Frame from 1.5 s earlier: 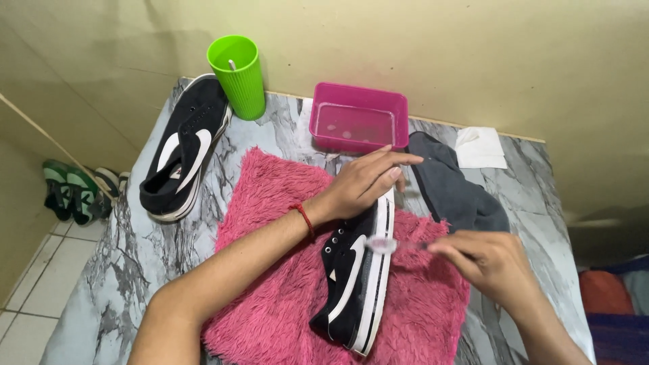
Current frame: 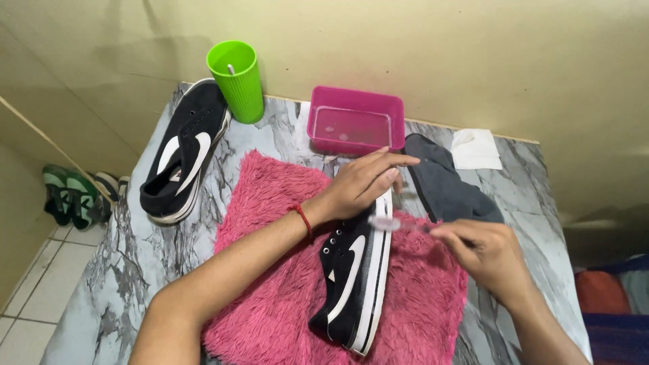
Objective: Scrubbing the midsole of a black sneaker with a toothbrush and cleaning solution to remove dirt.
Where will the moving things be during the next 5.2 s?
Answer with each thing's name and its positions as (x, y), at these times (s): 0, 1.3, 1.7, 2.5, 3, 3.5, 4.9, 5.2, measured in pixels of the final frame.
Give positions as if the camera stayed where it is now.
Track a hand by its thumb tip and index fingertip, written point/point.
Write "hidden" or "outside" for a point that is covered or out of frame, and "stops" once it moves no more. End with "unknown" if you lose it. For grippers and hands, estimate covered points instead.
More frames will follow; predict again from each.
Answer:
clear pink toothbrush: (420, 228) (423, 245) (430, 218) (428, 208) (433, 207) (427, 207) (427, 201) (432, 220)
left hand: (395, 174)/(417, 160) (395, 170)/(417, 155) (393, 166)/(412, 145) (393, 166)/(412, 146) (392, 167)/(413, 147) (391, 165)/(411, 146) (391, 164)/(406, 134) (390, 164)/(408, 133)
right hand: (436, 238)/(430, 232) (438, 250)/(435, 246) (445, 226)/(437, 222) (446, 219)/(438, 213) (457, 217)/(448, 215) (441, 213)/(434, 215) (442, 211)/(436, 208) (451, 229)/(444, 226)

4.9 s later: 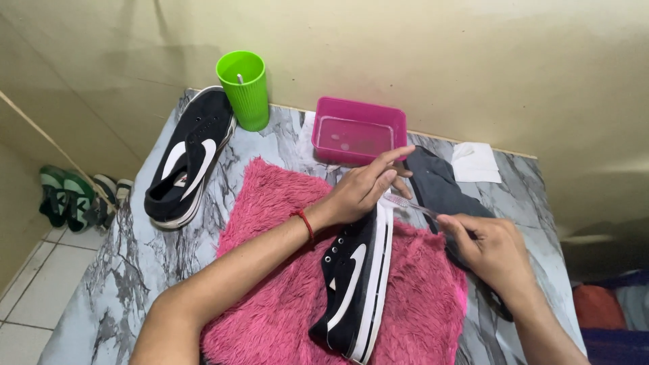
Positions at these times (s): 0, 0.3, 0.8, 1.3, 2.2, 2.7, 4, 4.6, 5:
clear pink toothbrush: (429, 212) (434, 231) (438, 217) (436, 209) (431, 222) (432, 231) (434, 240) (420, 262) (428, 228)
right hand: (444, 223)/(438, 220) (453, 241)/(446, 237) (457, 228)/(449, 225) (447, 220)/(442, 215) (445, 232)/(440, 226) (452, 240)/(444, 237) (450, 253)/(444, 246) (437, 272)/(429, 264) (446, 240)/(438, 231)

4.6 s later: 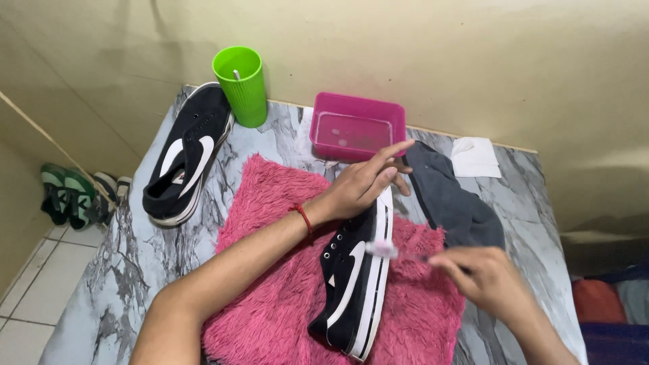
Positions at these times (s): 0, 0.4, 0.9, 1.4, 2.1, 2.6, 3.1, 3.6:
clear pink toothbrush: (418, 258) (426, 224) (422, 269) (420, 262) (424, 227) (413, 305) (412, 250) (420, 234)
right hand: (435, 268)/(428, 259) (444, 235)/(436, 227) (442, 278)/(433, 272) (437, 276)/(434, 266) (441, 236)/(435, 231) (427, 309)/(423, 311) (427, 255)/(416, 261) (433, 240)/(421, 250)

